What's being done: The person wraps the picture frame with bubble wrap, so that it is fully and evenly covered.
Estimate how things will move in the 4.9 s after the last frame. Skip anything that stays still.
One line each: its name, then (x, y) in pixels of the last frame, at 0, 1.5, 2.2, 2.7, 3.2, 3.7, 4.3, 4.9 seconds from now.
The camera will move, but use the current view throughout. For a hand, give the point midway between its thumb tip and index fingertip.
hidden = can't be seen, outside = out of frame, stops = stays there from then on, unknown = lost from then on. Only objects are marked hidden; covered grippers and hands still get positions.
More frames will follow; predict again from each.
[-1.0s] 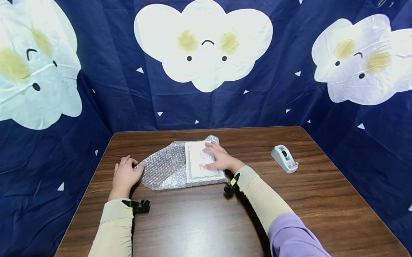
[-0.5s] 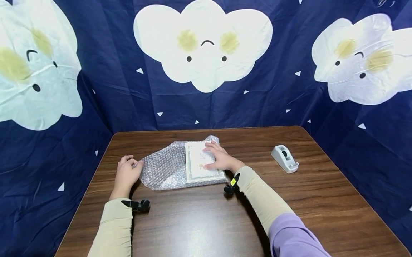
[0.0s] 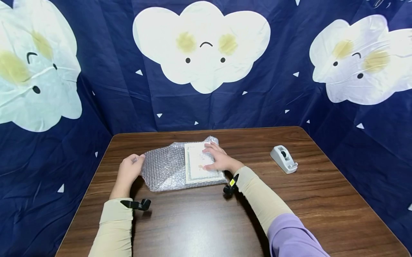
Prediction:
clear bubble wrap sheet: (176, 166) (189, 163) (200, 163) (203, 162) stops
left hand: (136, 159) (167, 141) (191, 145) (198, 150) (199, 152) (199, 152) (203, 155) (193, 154)
right hand: (198, 160) (198, 160) (198, 160) (198, 156) (200, 155) (203, 150) (204, 148) (206, 151)

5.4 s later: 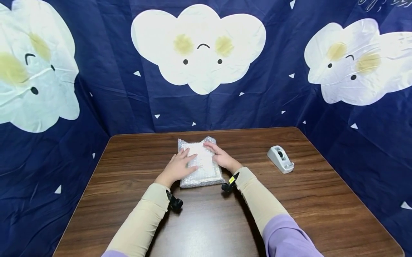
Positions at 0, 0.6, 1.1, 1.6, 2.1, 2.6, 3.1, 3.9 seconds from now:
right hand: (203, 152) (225, 149) (271, 152) (284, 162) (283, 163) (285, 163) (291, 168) (288, 169)

